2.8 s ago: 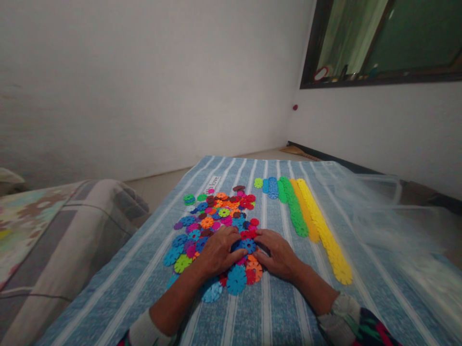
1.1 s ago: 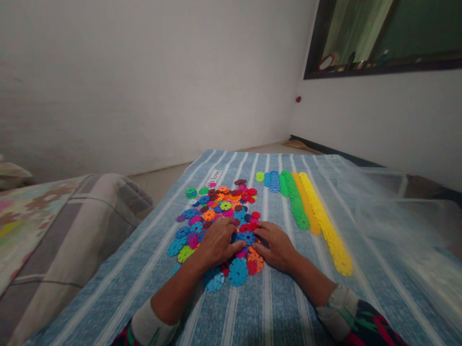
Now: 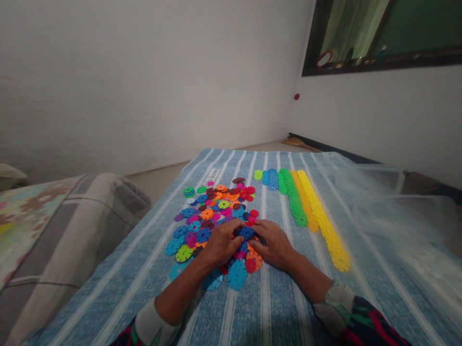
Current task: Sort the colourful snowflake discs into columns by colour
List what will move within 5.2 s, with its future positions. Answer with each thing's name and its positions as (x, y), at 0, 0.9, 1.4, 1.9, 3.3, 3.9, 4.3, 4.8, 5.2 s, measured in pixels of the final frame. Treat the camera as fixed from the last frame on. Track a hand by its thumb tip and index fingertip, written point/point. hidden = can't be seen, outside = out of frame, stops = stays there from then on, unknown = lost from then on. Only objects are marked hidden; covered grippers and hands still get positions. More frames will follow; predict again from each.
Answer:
blue snowflake disc: (246, 233) (250, 211) (270, 185) stops
left hand: (242, 239)/(248, 233) (247, 211)/(249, 208) (266, 187)/(270, 185) (268, 185)/(272, 183) (273, 190)/(266, 183) stops
right hand: (251, 241)/(248, 234) (254, 233)/(249, 230) stops

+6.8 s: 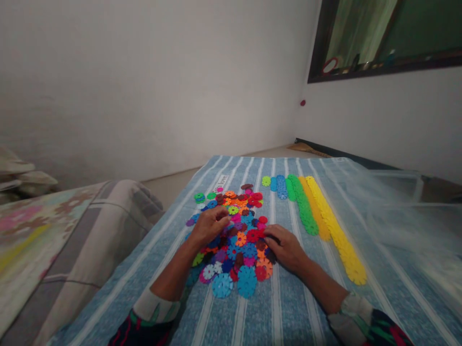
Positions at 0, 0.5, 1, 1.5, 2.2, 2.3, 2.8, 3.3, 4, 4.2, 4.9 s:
left hand: (229, 218)/(230, 221) (227, 229)/(226, 233) (230, 238)/(231, 239) (231, 236)/(234, 237) (236, 234)/(239, 232) (236, 234)/(239, 233) (235, 233)/(238, 232) (234, 235)/(236, 237) (225, 238)/(225, 239) (223, 239)/(224, 241) (212, 233)/(215, 235)
right hand: (267, 240)/(261, 238) (270, 241)/(263, 238) (269, 243)/(262, 239) (270, 244)/(261, 239) (270, 245)/(260, 239) (270, 244)/(260, 239) (270, 244)/(260, 239) (270, 245)/(261, 239) (271, 246)/(262, 241) stops

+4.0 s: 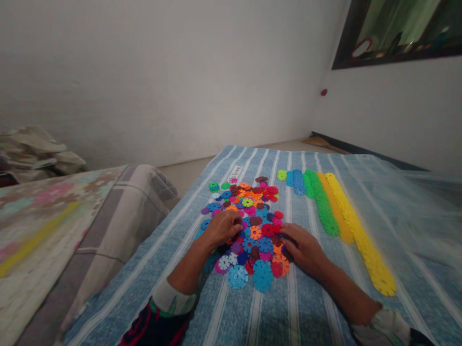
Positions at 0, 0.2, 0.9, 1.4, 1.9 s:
left hand: (239, 227)/(239, 229) (237, 229)/(238, 231) (226, 221)/(228, 224) (226, 208)/(233, 203) (224, 208)/(230, 203)

